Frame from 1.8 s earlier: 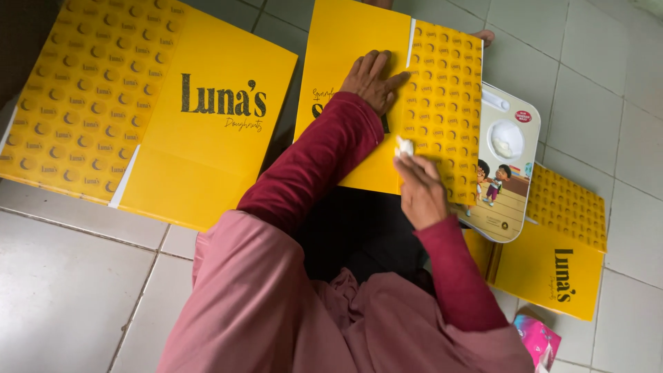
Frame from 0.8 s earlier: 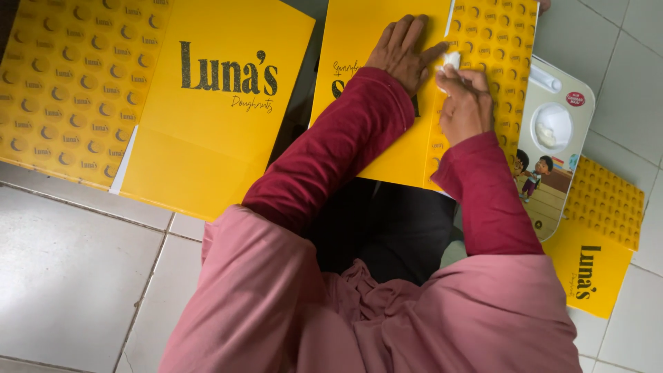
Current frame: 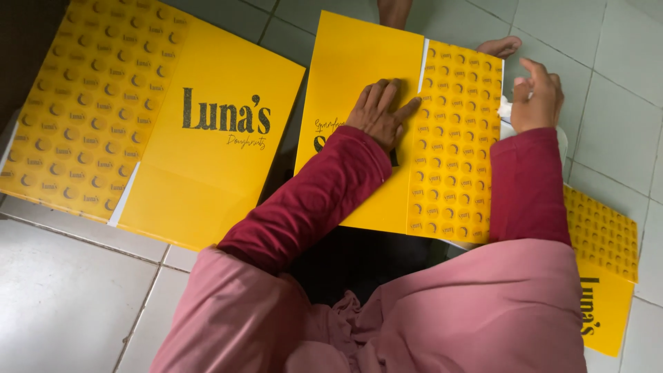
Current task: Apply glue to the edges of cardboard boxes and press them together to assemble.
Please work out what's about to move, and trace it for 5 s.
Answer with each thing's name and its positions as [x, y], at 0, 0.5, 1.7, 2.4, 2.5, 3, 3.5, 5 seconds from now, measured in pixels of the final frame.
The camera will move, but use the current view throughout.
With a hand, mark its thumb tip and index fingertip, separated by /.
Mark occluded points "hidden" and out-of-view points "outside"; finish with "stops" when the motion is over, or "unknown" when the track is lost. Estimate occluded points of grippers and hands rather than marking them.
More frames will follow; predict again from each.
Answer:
small white tissue wad: [504, 108] [500, 91] [489, 81] [492, 77] [492, 77] [492, 79] [453, 106] [397, 194]
left hand: [402, 126]/[417, 99] [402, 125]/[415, 97] [400, 125]/[414, 96] [398, 125]/[406, 92] [398, 125]/[405, 92] [402, 119]/[416, 94] [407, 106]/[422, 101] [383, 112]/[425, 79]
right hand: [528, 84]/[523, 60] [499, 60]/[503, 48] [481, 57]/[492, 59] [489, 61]/[505, 46] [488, 62]/[504, 47] [489, 62]/[508, 47] [453, 111]/[455, 103] [404, 207]/[398, 196]

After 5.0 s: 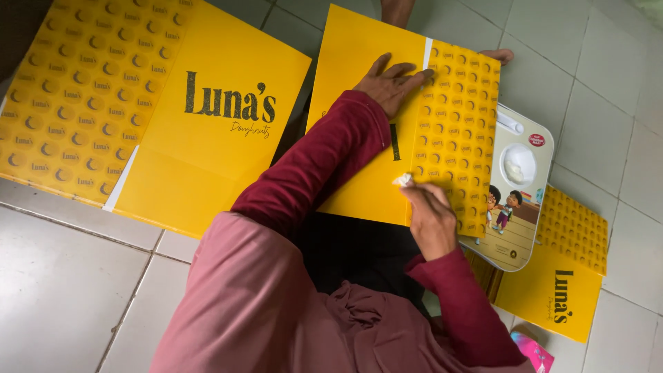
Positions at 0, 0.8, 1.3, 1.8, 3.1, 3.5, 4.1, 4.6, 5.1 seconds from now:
small white tissue wad: [403, 181] [404, 203] [413, 99] [425, 193] [418, 178] [420, 192] [422, 215] [418, 193] [414, 173]
left hand: [388, 101]/[433, 70] [394, 95]/[431, 68] [393, 106]/[427, 70] [386, 104]/[425, 66] [395, 99]/[426, 71] [409, 99]/[424, 69] [395, 103]/[426, 74] [408, 104]/[426, 71] [395, 102]/[424, 73]
right hand: [409, 194]/[404, 183] [411, 219]/[403, 205] [419, 121]/[410, 110] [433, 209]/[425, 198] [427, 202]/[419, 182] [428, 113]/[414, 107] [435, 234]/[420, 219] [425, 122]/[412, 113] [424, 203]/[414, 178]

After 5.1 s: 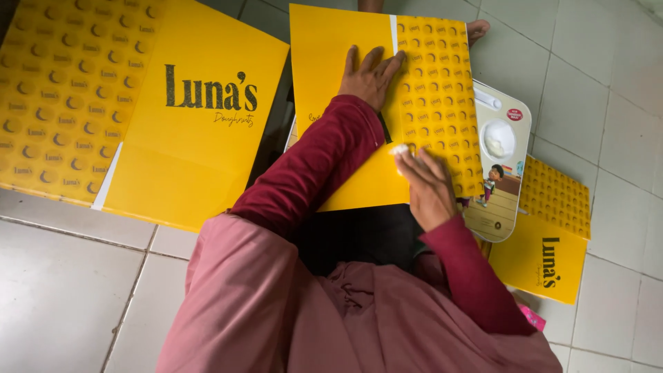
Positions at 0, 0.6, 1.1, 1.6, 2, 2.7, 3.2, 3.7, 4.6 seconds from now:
small white tissue wad: [399, 151] [399, 98] [398, 102] [405, 161] [399, 80] [406, 179] [399, 102] [400, 91] hidden
left hand: [377, 83]/[403, 52] [389, 90]/[405, 51] [379, 84]/[401, 52] [376, 82]/[403, 52] [391, 84]/[404, 52] [375, 84]/[404, 51] [390, 89]/[405, 50] [387, 85]/[404, 50] [390, 82]/[404, 49]
right hand: [411, 180]/[399, 156] [410, 124]/[394, 109] [413, 131]/[393, 111] [426, 182]/[405, 169] [414, 107]/[393, 96] [421, 200]/[403, 182] [413, 123]/[396, 110] [408, 125]/[392, 103] [413, 99]/[394, 90]

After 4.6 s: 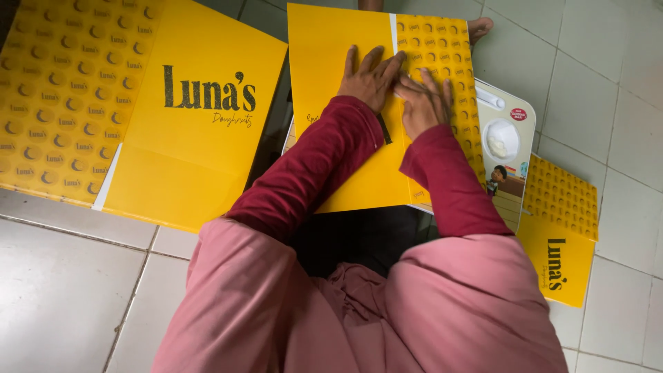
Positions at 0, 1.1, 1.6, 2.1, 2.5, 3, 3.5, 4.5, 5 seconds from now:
small white tissue wad: hidden [400, 102] [398, 99] [405, 156] [407, 173] [410, 195] [407, 167] [401, 113] [403, 97]
left hand: [388, 85]/[403, 52] [389, 90]/[404, 53] [383, 77]/[400, 58] [377, 85]/[404, 55] [386, 83]/[403, 54] [374, 86]/[403, 55] [388, 86]/[402, 51] [383, 90]/[402, 53] [380, 79]/[400, 55]
right hand: [412, 102]/[393, 92] [416, 128]/[395, 110] [413, 133]/[392, 112] [423, 179]/[404, 163] [412, 95]/[391, 86] [428, 217]/[408, 198] [410, 108]/[392, 97] [418, 142]/[397, 121] [413, 129]/[394, 109]

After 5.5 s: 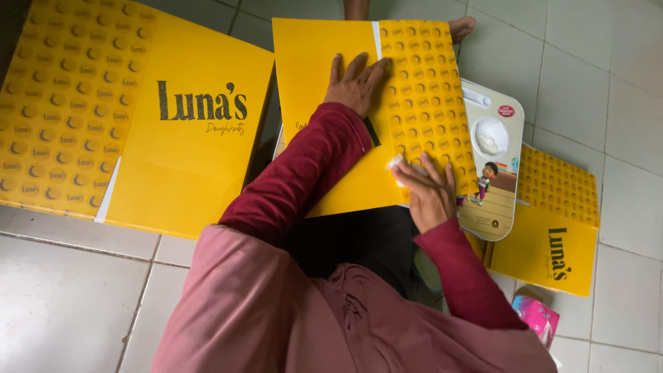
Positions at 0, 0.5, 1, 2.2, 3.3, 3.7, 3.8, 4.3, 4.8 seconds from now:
flat yellow Luna's doughnut box: [373, 114] [373, 114] [373, 113] [336, 135] [341, 148] [300, 135] [244, 68] [158, 105] [167, 111]
small white tissue wad: [396, 163] [417, 185] [440, 208] [501, 135] [502, 127] stops
left hand: [356, 94]/[384, 59] [370, 88]/[384, 57] [359, 89]/[380, 55] [281, 213]/[291, 220] [294, 223]/[296, 211] [199, 249]/[213, 226] [87, 225]/[105, 191] [54, 170]/outside [57, 168]/outside
right hand: [415, 185]/[394, 167] [396, 103]/[374, 88] [457, 225]/[447, 208] [524, 137]/[509, 127] [464, 189]/[456, 204] [399, 215]/[406, 187] [360, 196]/[380, 155] [234, 169]/[256, 134] [248, 176]/[267, 141]

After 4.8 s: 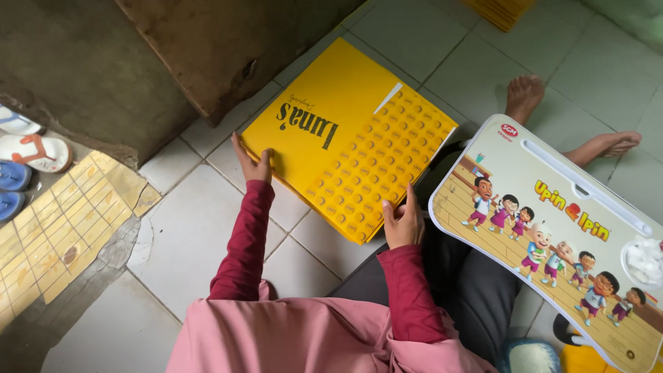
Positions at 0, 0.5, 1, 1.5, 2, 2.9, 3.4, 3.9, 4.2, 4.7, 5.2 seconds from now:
flat yellow Luna's doughnut box: outside outside outside outside outside [549, 213] [522, 202] [548, 209] [560, 216] [568, 222] [568, 224]
left hand: [268, 147]/[231, 132] [264, 139]/[230, 131] [482, 217]/[488, 191] outside outside [424, 232]/[429, 228] [474, 278]/[479, 268] [491, 239]/[501, 244] [521, 237]/[512, 233] [512, 239]/[512, 245] [513, 240]/[515, 245]
right hand: [387, 203]/[413, 183] [376, 208]/[406, 195] [556, 371]/[583, 361] outside outside [526, 329]/[522, 319] [548, 299]/[580, 282] [543, 322]/[555, 312] outside outside outside

